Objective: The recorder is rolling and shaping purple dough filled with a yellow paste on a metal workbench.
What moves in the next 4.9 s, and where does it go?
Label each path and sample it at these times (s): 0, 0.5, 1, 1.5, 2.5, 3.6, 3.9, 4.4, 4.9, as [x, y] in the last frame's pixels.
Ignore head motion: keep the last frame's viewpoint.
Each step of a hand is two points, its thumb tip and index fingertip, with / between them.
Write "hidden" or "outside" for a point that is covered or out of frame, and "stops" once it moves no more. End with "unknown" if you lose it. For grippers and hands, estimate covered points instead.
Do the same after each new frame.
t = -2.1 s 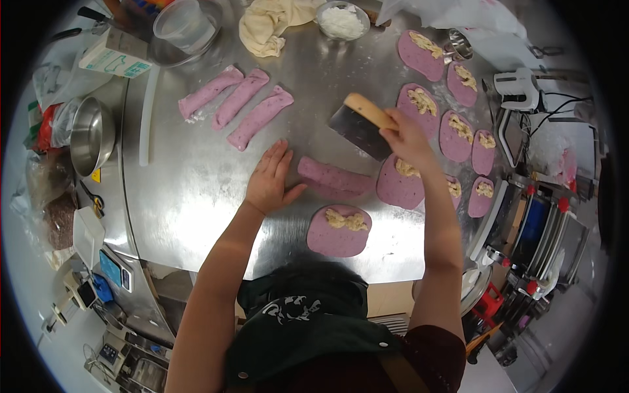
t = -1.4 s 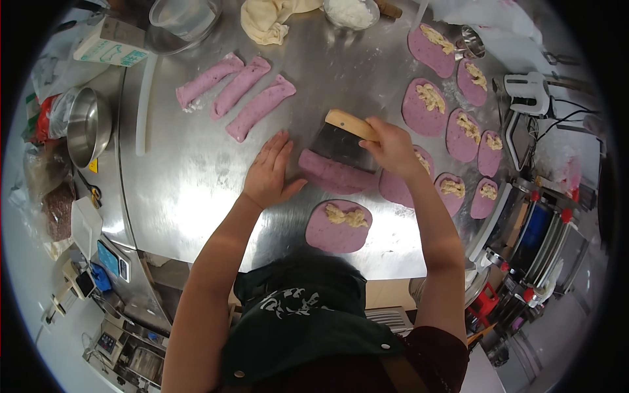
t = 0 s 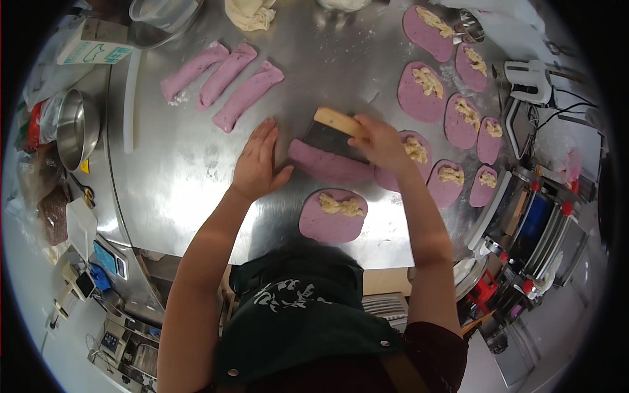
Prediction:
metal dough scraper with wooden handle: [335, 132] [326, 132] [328, 122] [318, 134] [362, 69] stops
purple dough roll: [330, 164] [329, 163] [335, 152] [326, 161] [325, 144] [324, 140] [313, 139] [313, 137] [320, 142]
right hand: [351, 139]/[356, 120] [340, 142]/[344, 123] [346, 134]/[350, 113] [329, 141]/[329, 122] [347, 118]/[349, 95] [334, 151]/[336, 127] [326, 144]/[328, 125] [324, 146]/[325, 125] [332, 154]/[332, 132]

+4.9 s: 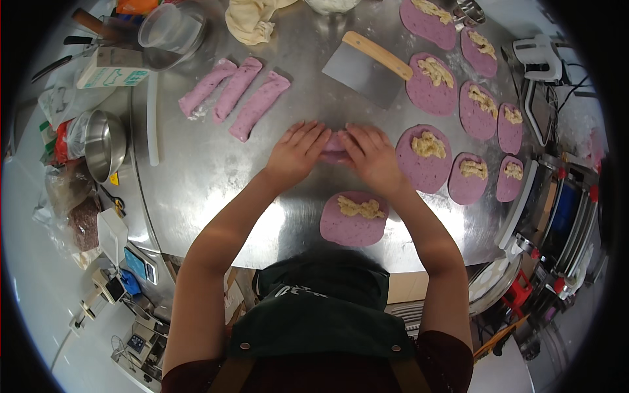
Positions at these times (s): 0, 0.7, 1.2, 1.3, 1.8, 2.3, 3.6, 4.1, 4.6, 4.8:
purple dough roll: [334, 145] [343, 147] [343, 151] [343, 153] [342, 157] [341, 158] [342, 170] [345, 176] [337, 182] [337, 181]
left hand: [320, 154]/[329, 132] [336, 154]/[339, 132] [328, 161]/[334, 138] [325, 166]/[334, 147] [326, 176]/[334, 152] [326, 169]/[331, 139] [333, 188]/[339, 160] [336, 191]/[341, 166] [319, 188]/[321, 172] [319, 186]/[321, 172]
right hand: [348, 157]/[345, 134] [351, 156]/[351, 135] [354, 160]/[356, 140] [355, 164]/[356, 145] [351, 168]/[351, 148] [347, 169]/[350, 146] [353, 187]/[352, 166] [353, 192]/[355, 165] [348, 192]/[353, 173] [350, 190]/[352, 173]

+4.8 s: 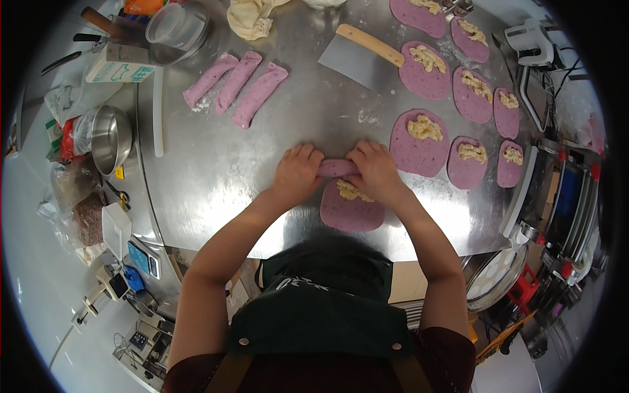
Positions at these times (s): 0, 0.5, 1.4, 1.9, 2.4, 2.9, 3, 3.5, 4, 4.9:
purple dough roll: [336, 168] [321, 129] [314, 123] [319, 116] [318, 120] [319, 121] [319, 121] [331, 121] stops
left hand: [319, 174]/[320, 159] [300, 144]/[297, 118] [302, 140]/[294, 114] [305, 124]/[290, 101] [299, 126]/[299, 115] [299, 125]/[298, 116] [295, 128]/[290, 113] [296, 137]/[291, 127] [309, 127]/[305, 115] [302, 122]/[302, 114]
right hand: [350, 177]/[351, 159] [341, 144]/[342, 119] [311, 130]/[310, 119] [317, 121]/[315, 109] [310, 126]/[308, 117] [308, 126]/[306, 117] [309, 127]/[307, 117] [307, 122]/[306, 114] [315, 123]/[310, 114] [313, 122]/[307, 107]

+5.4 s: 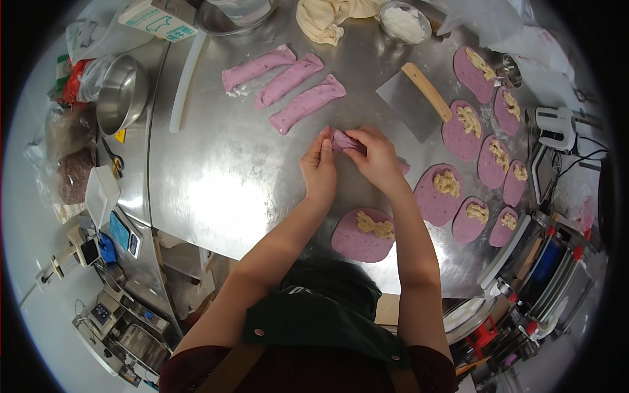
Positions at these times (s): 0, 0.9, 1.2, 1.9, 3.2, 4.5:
left hand: [328, 140]/[330, 131] [329, 135]/[334, 127] [342, 149]/[351, 137] [333, 146]/[340, 132] [334, 146]/[338, 139] [354, 149]/[361, 143]
right hand: [349, 150]/[349, 132] [354, 154]/[358, 138] [360, 155]/[363, 145] [350, 149]/[351, 140] [348, 149]/[349, 146] [369, 156]/[371, 150]

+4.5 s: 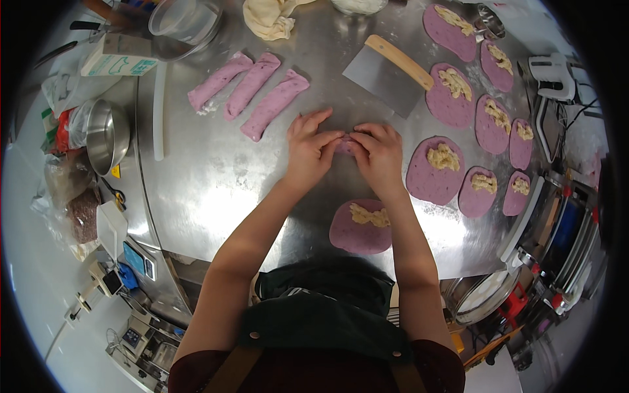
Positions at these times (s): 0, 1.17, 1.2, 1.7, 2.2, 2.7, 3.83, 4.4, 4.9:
purple dough roll: [345, 145] [353, 148] [353, 148] [357, 148] [358, 148] [356, 144] [333, 142] [340, 163] [345, 263]
left hand: [336, 140]/[341, 132] [348, 144]/[356, 137] [347, 145]/[356, 138] [356, 146]/[362, 141] [362, 149]/[369, 144] [367, 153]/[374, 147] [319, 151]/[330, 121] [325, 166]/[332, 145] [322, 271]/[357, 258]
right hand: [353, 143]/[354, 137] [360, 151]/[364, 142] [360, 152]/[364, 143] [362, 155]/[368, 145] [369, 157]/[373, 151] [373, 160]/[379, 150] [346, 156]/[351, 134] [349, 180]/[352, 152] [340, 294]/[327, 238]

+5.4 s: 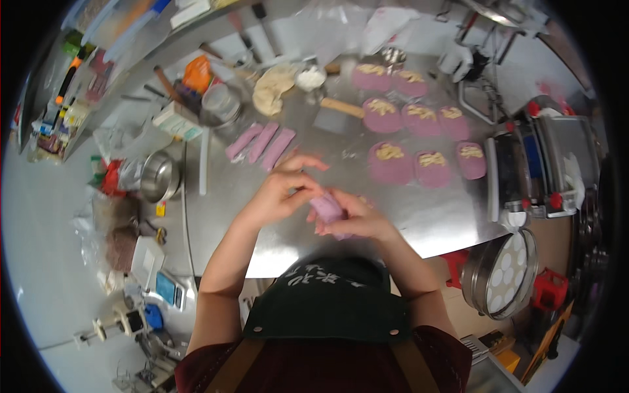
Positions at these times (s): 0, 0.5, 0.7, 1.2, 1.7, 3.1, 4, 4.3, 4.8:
purple dough roll: [326, 204] [316, 224] [321, 226] [315, 232] [317, 224] [333, 183] [322, 210] [321, 213] [322, 218]
left hand: [315, 201]/[323, 195] [310, 214]/[314, 210] [312, 211]/[319, 207] [310, 229]/[318, 222] [318, 228]/[325, 226] [320, 213]/[321, 201] [306, 192]/[316, 183] [308, 197]/[318, 182] [319, 198]/[333, 190]
right hand: [323, 232]/[309, 199] [313, 233]/[300, 213] [333, 227]/[306, 208] [349, 212]/[295, 208] [357, 193]/[301, 197] [362, 166]/[329, 157] [320, 225]/[313, 201] [318, 227]/[311, 205] [320, 231]/[309, 210]

